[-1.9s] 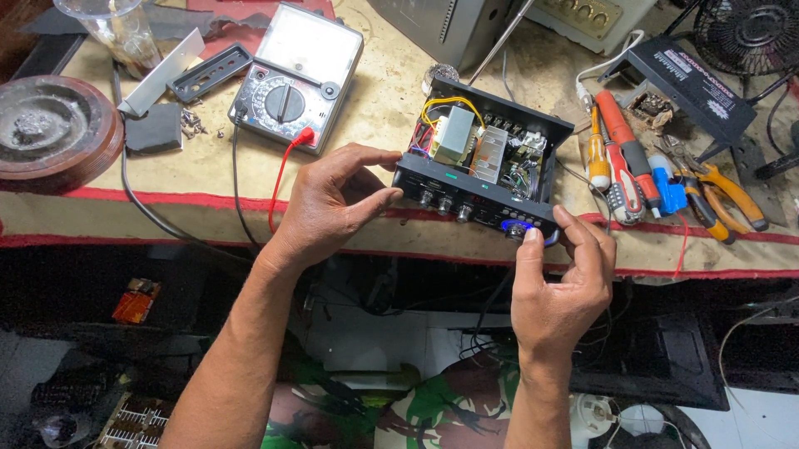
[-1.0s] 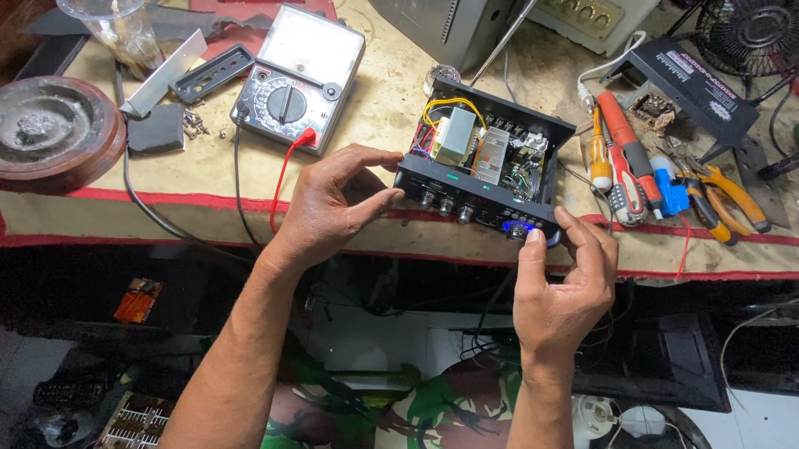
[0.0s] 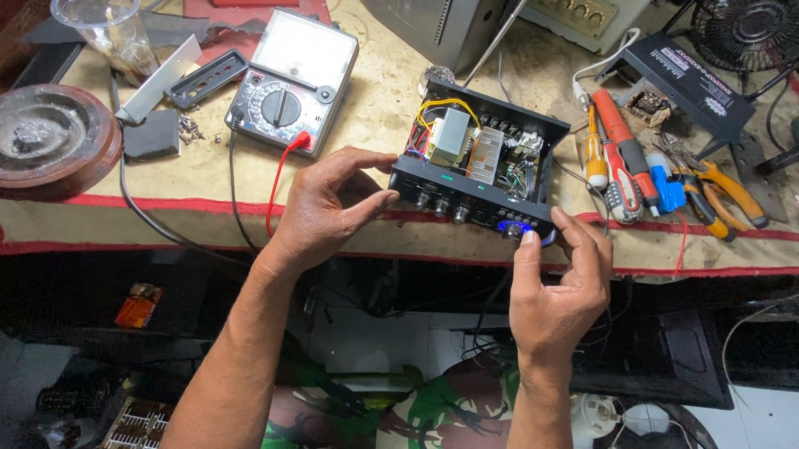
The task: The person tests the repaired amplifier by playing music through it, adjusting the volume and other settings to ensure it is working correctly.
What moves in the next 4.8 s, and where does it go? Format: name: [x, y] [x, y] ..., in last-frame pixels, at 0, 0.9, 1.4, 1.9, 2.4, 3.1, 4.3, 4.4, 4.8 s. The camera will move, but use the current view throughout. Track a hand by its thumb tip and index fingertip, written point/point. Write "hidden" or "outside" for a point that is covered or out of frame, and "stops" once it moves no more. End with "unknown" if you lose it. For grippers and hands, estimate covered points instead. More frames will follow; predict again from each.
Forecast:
right hand: [534, 237]/[557, 211] [388, 398]/[378, 392] [389, 385]/[388, 379] [393, 394]/[392, 386] [390, 383]/[389, 378] [391, 387]/[392, 389] [393, 387]/[393, 394] [395, 388]/[393, 392] [391, 386]/[388, 381]

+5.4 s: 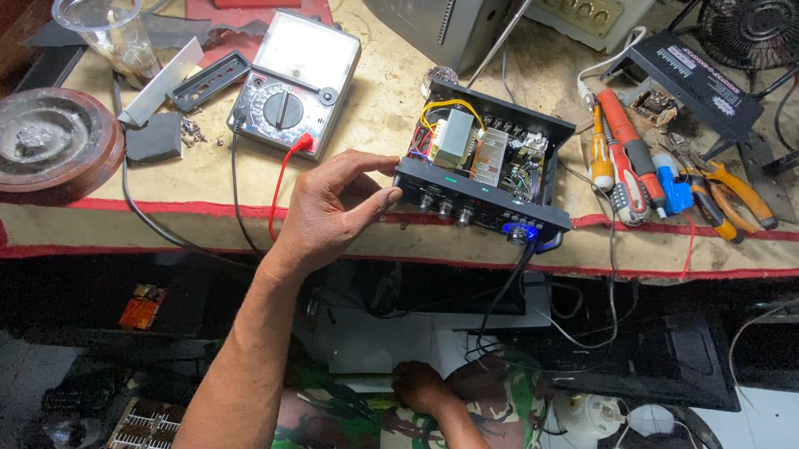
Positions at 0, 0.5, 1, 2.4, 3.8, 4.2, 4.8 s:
right hand: [396, 384]/[395, 385] [409, 351]/[404, 346] [555, 239]/[578, 219] outside/[559, 421] [541, 231]/[566, 207] stops

